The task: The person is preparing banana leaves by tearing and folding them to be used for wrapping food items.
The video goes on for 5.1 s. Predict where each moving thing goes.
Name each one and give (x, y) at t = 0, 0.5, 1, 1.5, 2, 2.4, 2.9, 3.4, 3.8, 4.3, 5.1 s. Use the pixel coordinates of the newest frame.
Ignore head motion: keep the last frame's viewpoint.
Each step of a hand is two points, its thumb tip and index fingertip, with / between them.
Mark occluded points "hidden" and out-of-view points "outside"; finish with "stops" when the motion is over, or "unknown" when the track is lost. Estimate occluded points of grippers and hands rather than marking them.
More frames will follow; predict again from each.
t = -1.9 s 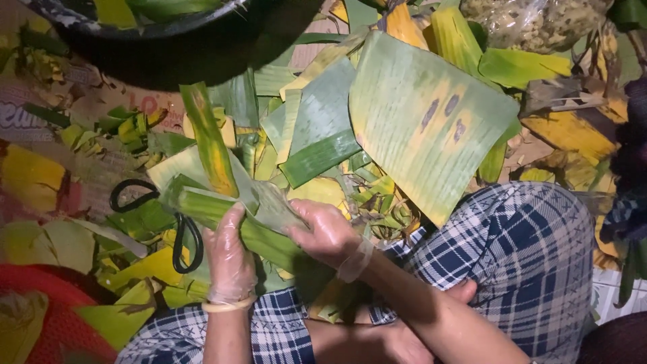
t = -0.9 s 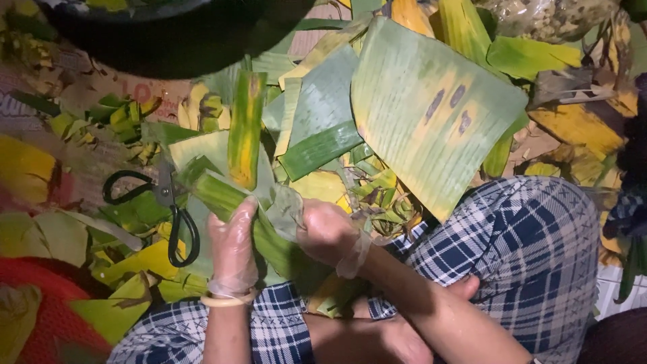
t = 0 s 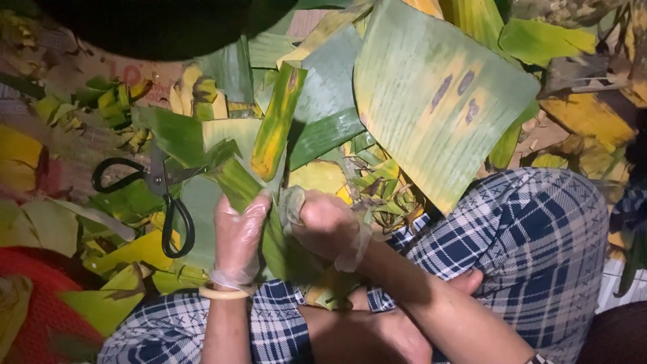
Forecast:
folded green banana leaf parcel: (255, 200) (256, 198) (258, 197) (262, 196) (264, 196) (255, 199) (247, 205) (245, 208) (247, 207) (245, 202) (224, 185)
wide yellow-green leaf strip: (277, 121) (281, 121) (279, 120) (285, 121) (287, 123) (263, 116) (238, 110) (216, 110) (221, 108) (223, 106) hidden
left hand: (275, 193)/(256, 176) (277, 194)/(260, 174) (273, 197)/(258, 176) (275, 199)/(262, 178) (273, 199)/(260, 176) (278, 187)/(245, 177) (252, 197)/(255, 188) (249, 182)/(219, 184) (251, 190)/(236, 182) (262, 190)/(249, 185) (212, 188)/(227, 161)
right hand: (293, 223)/(297, 214) (293, 223)/(290, 211) (291, 220)/(290, 212) (289, 214)/(290, 209) (291, 213)/(293, 211) (292, 216)/(290, 206) (275, 224)/(280, 204) (280, 209)/(286, 199) (279, 216)/(286, 196) (281, 222)/(284, 216) (263, 234)/(260, 202)

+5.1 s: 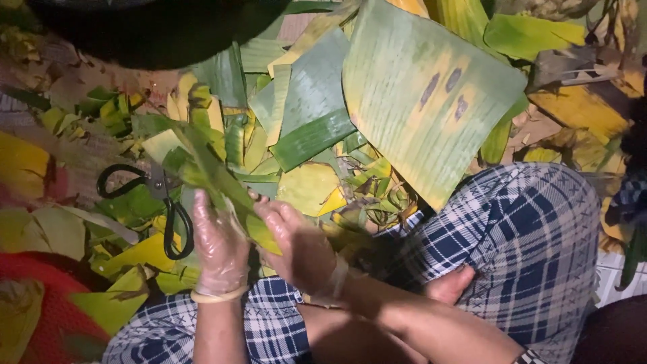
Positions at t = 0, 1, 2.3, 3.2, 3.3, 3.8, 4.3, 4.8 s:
folded green banana leaf parcel: (217, 187) (208, 192) (205, 212) (194, 208) (195, 207) (203, 201) stops
left hand: (205, 191)/(220, 164) (210, 195)/(214, 165) (201, 195)/(204, 195) (206, 189)/(196, 194) (210, 188)/(199, 193) (222, 187)/(211, 186) (225, 184)/(212, 183) (228, 194)/(219, 179)
right hand: (258, 235)/(254, 203) (271, 236)/(258, 204) (263, 222)/(275, 227) (262, 232)/(270, 233) (262, 233)/(271, 235) (260, 231)/(273, 233) (264, 233)/(280, 239) (262, 236)/(277, 241)

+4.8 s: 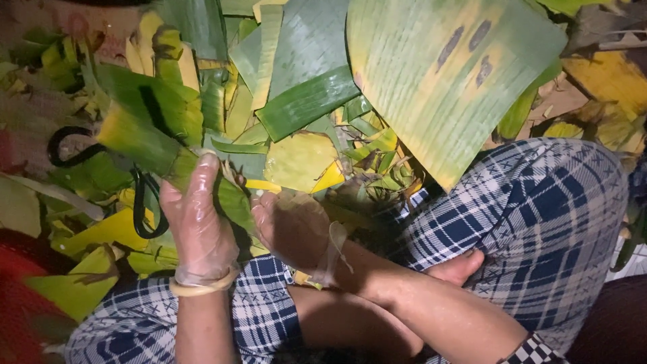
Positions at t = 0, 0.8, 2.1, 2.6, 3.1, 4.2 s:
folded green banana leaf parcel: (184, 170) (194, 163) (216, 150) (184, 160) (180, 175) (177, 185)
left hand: (210, 165)/(198, 146) (226, 144)/(189, 134) (254, 164)/(229, 130) (216, 160)/(197, 142) (194, 160)/(194, 159) (174, 168)/(179, 165)
right hand: (251, 212)/(268, 218) (245, 211)/(267, 208) (252, 228)/(266, 209) (245, 230)/(258, 210) (234, 222)/(238, 202) (253, 215)/(266, 212)

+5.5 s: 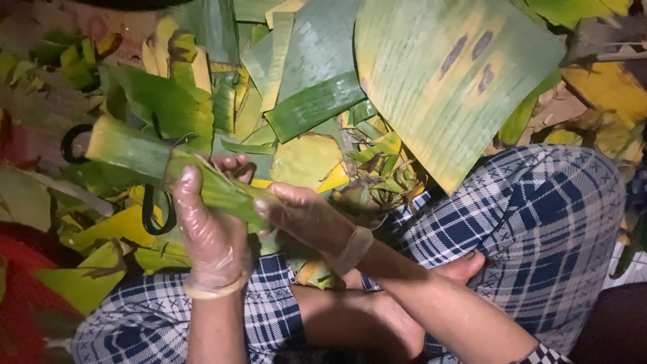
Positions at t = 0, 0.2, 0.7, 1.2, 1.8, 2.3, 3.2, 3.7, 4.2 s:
folded green banana leaf parcel: (192, 177) (193, 175) (197, 155) (202, 148) (207, 137) (215, 133) (222, 133) stops
wide yellow-green leaf strip: hidden hidden (123, 58) (142, 50) hidden hidden hidden hidden hidden
left hand: (186, 168)/(201, 156) (183, 167)/(202, 153) (193, 164)/(213, 146) (201, 161)/(226, 144) (215, 156)/(232, 132) (234, 165)/(247, 136) (248, 154)/(248, 135) (248, 155)/(249, 138) (252, 166)/(249, 131)
right hand: (262, 204)/(260, 216) (261, 205)/(261, 211) (250, 204)/(263, 187) (250, 209)/(263, 204) (249, 203)/(259, 202) (253, 211)/(258, 203) (260, 217)/(263, 192) stops

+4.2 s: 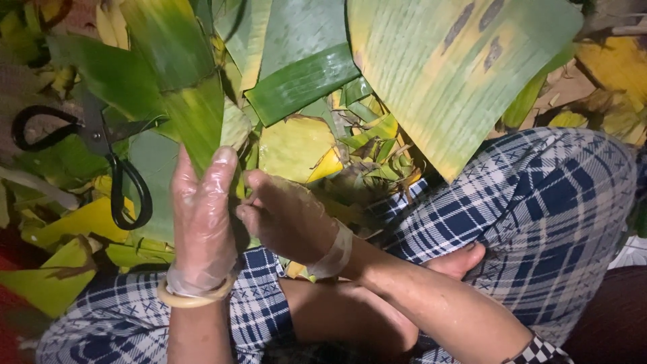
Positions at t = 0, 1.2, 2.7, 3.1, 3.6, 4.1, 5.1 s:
folded green banana leaf parcel: (200, 119) (202, 120) (191, 118) (192, 112) (177, 121) (279, 154) (293, 208)
wide yellow-green leaf strip: hidden hidden outside outside outside (346, 35) (433, 112)
left hand: (230, 157)/(227, 119) (237, 143)/(228, 131) (227, 152)/(238, 117) (246, 156)/(240, 117) (237, 148)/(222, 129) (319, 218)/(284, 154) (289, 242)/(292, 209)
right hand: (244, 210)/(250, 186) (247, 211)/(247, 186) (244, 198)/(258, 133) (241, 182)/(246, 135) (230, 189)/(235, 142) (306, 136)/(320, 74) (453, 99)/(466, 107)

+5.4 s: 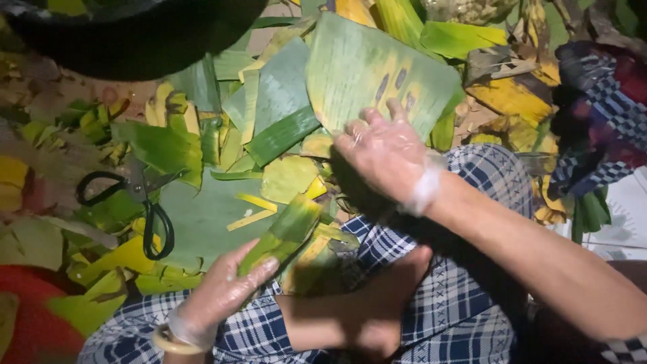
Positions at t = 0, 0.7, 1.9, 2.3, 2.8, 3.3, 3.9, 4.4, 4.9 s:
folded green banana leaf parcel: (280, 240) (267, 259) (349, 165) (260, 236) (258, 208) (263, 215) (264, 214) (275, 213) (273, 229)
wide yellow-green leaf strip: (323, 146) (347, 141) stops
thin yellow-brown leaf tie strip: hidden hidden (211, 180) (271, 189) (255, 238) (255, 221) (264, 211) (289, 197) (268, 242)
left hand: (275, 264)/(282, 242) (269, 246)/(280, 216) (225, 208)/(234, 198) (254, 227)/(258, 216) (250, 246)/(257, 246) (267, 228)/(262, 224) (256, 207)/(261, 202) (271, 236)/(273, 198) (258, 228)/(282, 208)
right hand: (349, 168)/(337, 147) (301, 224)/(272, 202) (364, 169)/(356, 135) (289, 234)/(283, 214) (268, 216)/(262, 199) (270, 221)/(271, 213) (262, 229)/(270, 208) (287, 201)/(282, 190) (284, 233)/(280, 227)

